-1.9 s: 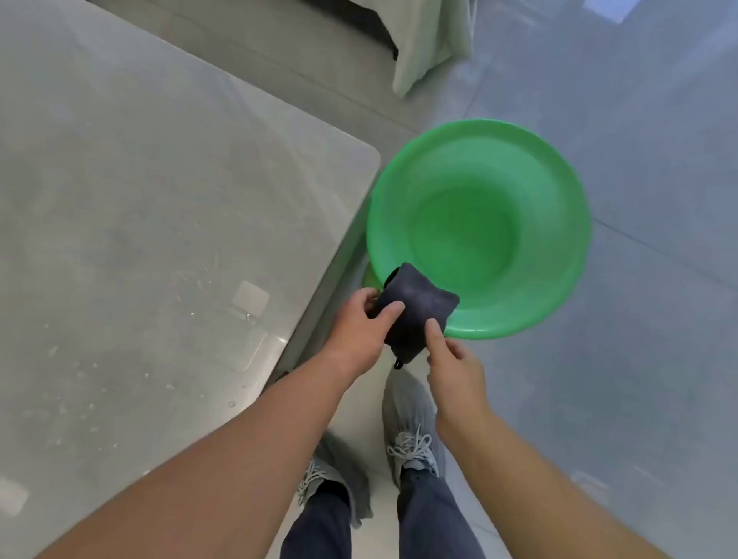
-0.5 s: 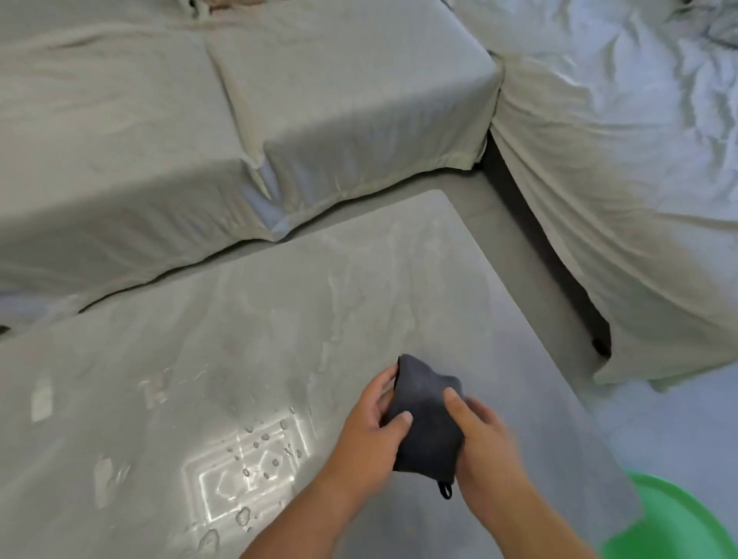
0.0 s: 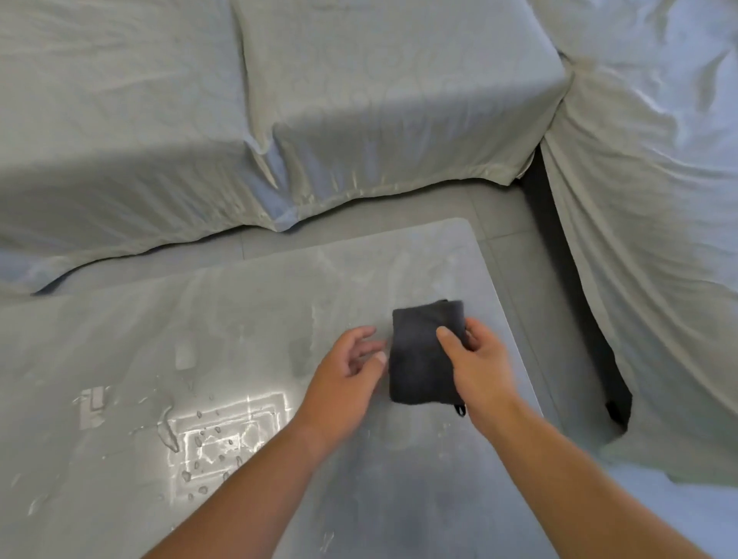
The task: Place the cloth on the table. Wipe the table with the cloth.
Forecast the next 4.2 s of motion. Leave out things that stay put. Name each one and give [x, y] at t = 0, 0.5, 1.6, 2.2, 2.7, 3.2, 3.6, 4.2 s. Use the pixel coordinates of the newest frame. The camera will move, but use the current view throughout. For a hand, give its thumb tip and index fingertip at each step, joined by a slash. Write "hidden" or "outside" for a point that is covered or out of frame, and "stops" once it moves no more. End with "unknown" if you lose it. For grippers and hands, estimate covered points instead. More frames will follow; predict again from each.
dark gray folded cloth: [427, 354] [437, 313] [415, 263] [422, 364] [416, 367] [467, 348] [494, 431] [428, 372]
left hand: [381, 353]/[382, 329] [351, 347]/[329, 317] [356, 358]/[328, 320] [369, 412]/[338, 371] [374, 447]/[336, 401] [392, 456]/[337, 397] [398, 460]/[337, 396] [385, 504]/[338, 437]
right hand: [443, 326]/[442, 317] [410, 330]/[420, 290] [402, 280]/[408, 245] [411, 394]/[404, 354] [414, 394]/[398, 357] [459, 370]/[452, 333] [484, 458]/[481, 414] [421, 397]/[412, 357]

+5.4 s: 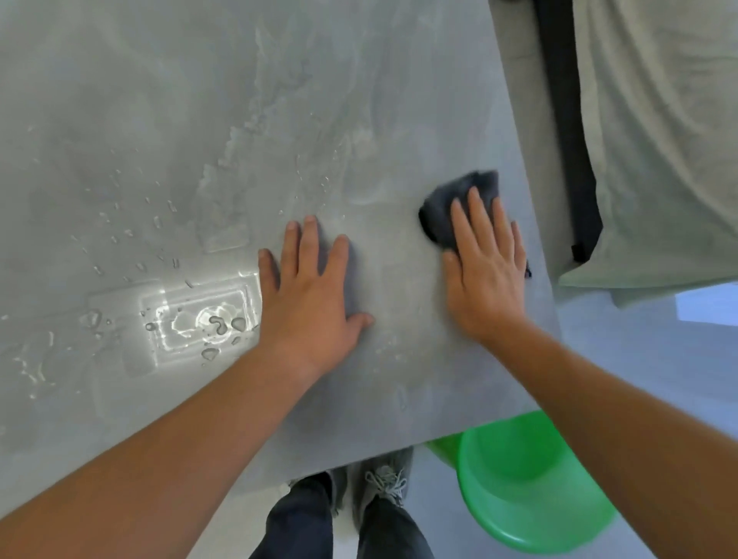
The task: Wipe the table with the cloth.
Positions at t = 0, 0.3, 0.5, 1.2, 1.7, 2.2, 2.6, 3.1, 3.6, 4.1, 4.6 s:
dark gray folded cloth: [470, 224] [508, 192] [521, 276] [514, 351] [433, 321] [426, 385] [402, 397] [353, 417] [309, 386] [297, 337] [277, 319]
left hand: [370, 307]/[338, 229] [381, 323]/[364, 257] [393, 334]/[363, 273] [375, 337]/[365, 275] [337, 370]/[319, 311] [337, 372]/[317, 311] [338, 374]/[317, 310] [273, 369]/[253, 307] [229, 361]/[211, 302] [218, 359]/[210, 301] [201, 346]/[205, 311]
right hand: [452, 250]/[461, 202] [489, 207]/[504, 164] [502, 294]/[517, 251] [488, 371]/[495, 325] [429, 355]/[418, 310] [414, 419]/[407, 374] [382, 428]/[382, 381] [338, 455]/[335, 406] [297, 424]/[287, 376] [283, 370]/[280, 321] [265, 358]/[254, 313]

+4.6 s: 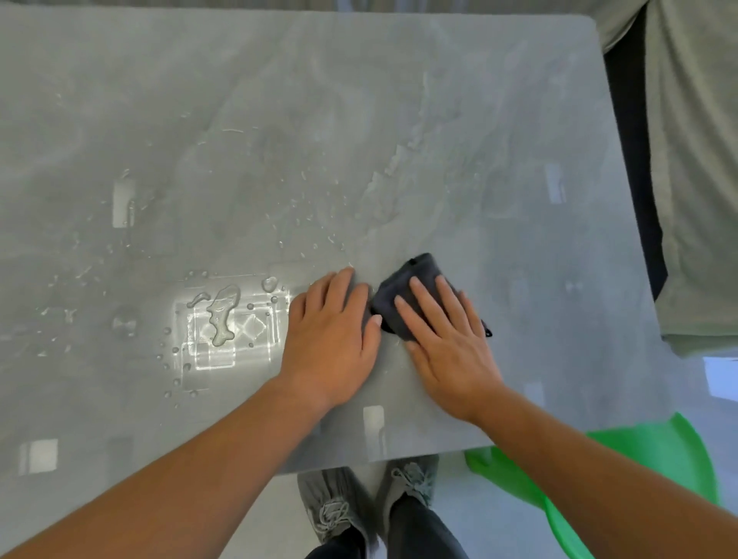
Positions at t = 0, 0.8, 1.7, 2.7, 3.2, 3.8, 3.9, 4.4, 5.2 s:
dark gray folded cloth: [421, 305] [487, 135] [471, 85] [410, 30] [405, 87] [393, 206] [400, 178] [386, 166] [382, 291]
left hand: [373, 315]/[364, 290] [370, 197]/[351, 153] [377, 155]/[361, 120] [370, 163]/[359, 130] [361, 169]/[349, 146] [341, 249]/[325, 226] [334, 275]/[320, 250] [333, 304]/[314, 266] [328, 370]/[308, 316]
right hand: [408, 338]/[399, 299] [464, 152]/[477, 115] [456, 100]/[463, 66] [391, 47]/[396, 17] [396, 115]/[393, 82] [390, 242]/[372, 204] [399, 207]/[382, 170] [378, 196]/[370, 155] [371, 324]/[365, 282]

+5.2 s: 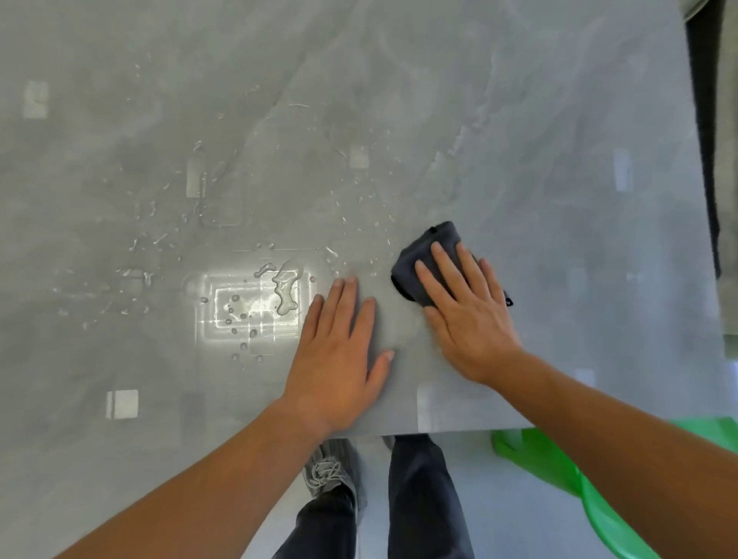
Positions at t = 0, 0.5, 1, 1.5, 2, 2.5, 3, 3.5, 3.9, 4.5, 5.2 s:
dark gray folded cloth: [442, 271] [431, 328] [418, 365] [364, 367] [332, 314] [390, 249] [404, 175] [399, 125] [379, 126] [358, 17] [274, 21]
left hand: [391, 344]/[370, 292] [380, 367]/[363, 310] [339, 387]/[321, 337] [297, 373]/[280, 327] [256, 352]/[258, 312] [278, 291]/[268, 246] [293, 231]/[289, 212] [287, 178]/[276, 166] [279, 98]/[252, 61] [260, 73]/[240, 33] [222, 100]/[210, 71]
right hand: [429, 302]/[424, 262] [423, 363]/[411, 322] [416, 401]/[401, 358] [355, 398]/[348, 354] [321, 342]/[317, 297] [373, 269]/[380, 227] [385, 196]/[393, 155] [382, 146]/[388, 105] [366, 153]/[366, 112] [339, 34]/outside [271, 51]/[265, 13]

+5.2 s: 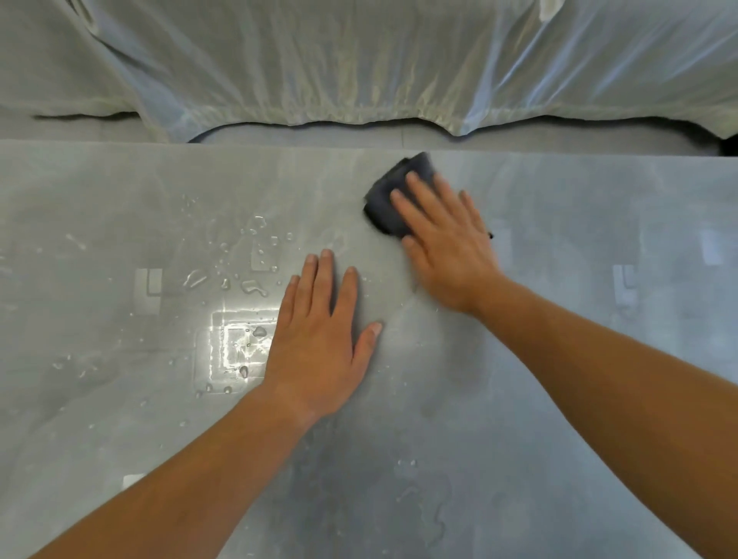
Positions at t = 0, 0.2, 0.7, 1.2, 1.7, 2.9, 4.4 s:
dark gray folded cloth: [415, 203] [445, 190] [432, 291] [418, 400] [415, 467] outside [370, 471]
left hand: [376, 316]/[348, 264] [370, 321]/[347, 264] [365, 333]/[338, 273] [370, 467]/[350, 406] [346, 543]/[320, 482] outside outside/[240, 551]
right hand: [410, 235]/[402, 190] [423, 213]/[432, 169] [417, 325]/[417, 275] [408, 441]/[402, 390] [411, 513]/[397, 458] outside/[481, 547] [340, 484]/[356, 435]

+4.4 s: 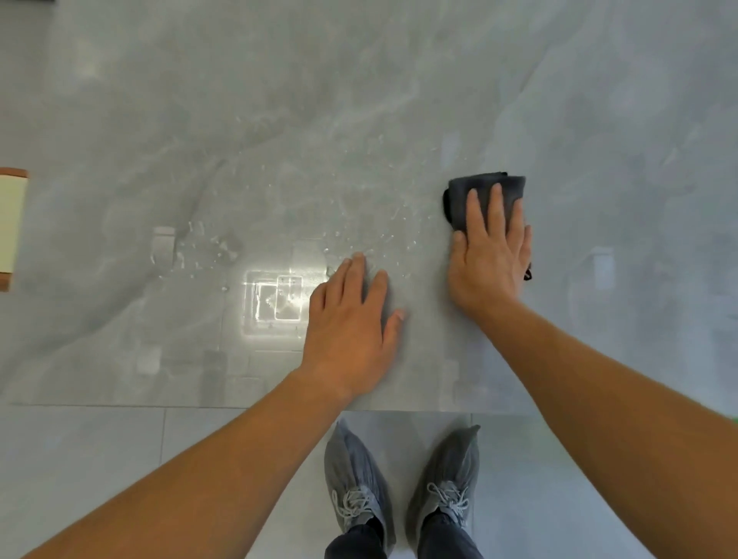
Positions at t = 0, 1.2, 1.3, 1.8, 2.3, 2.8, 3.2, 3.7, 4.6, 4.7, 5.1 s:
dark gray folded cloth: [487, 220] [473, 98] [505, 48] outside outside [381, 36] [414, 56] [403, 117] [431, 198] [389, 241] [380, 257]
left hand: [396, 307]/[379, 271] [389, 105]/[375, 78] [389, 100]/[376, 84] [380, 104]/[374, 92] [345, 95]/[331, 74] [332, 109]/[319, 78] [327, 127]/[320, 106] [326, 154]/[322, 130] [310, 266]/[301, 230] [310, 274]/[301, 233] [298, 294]/[299, 262]
right hand: [460, 232]/[474, 194] [469, 126]/[458, 91] [487, 66]/[492, 29] [470, 11]/outside [400, 7]/outside [369, 64]/[370, 26] [396, 80]/[404, 44] [386, 142]/[394, 103] [413, 220]/[420, 180] [379, 273]/[376, 231] [362, 286]/[368, 244]

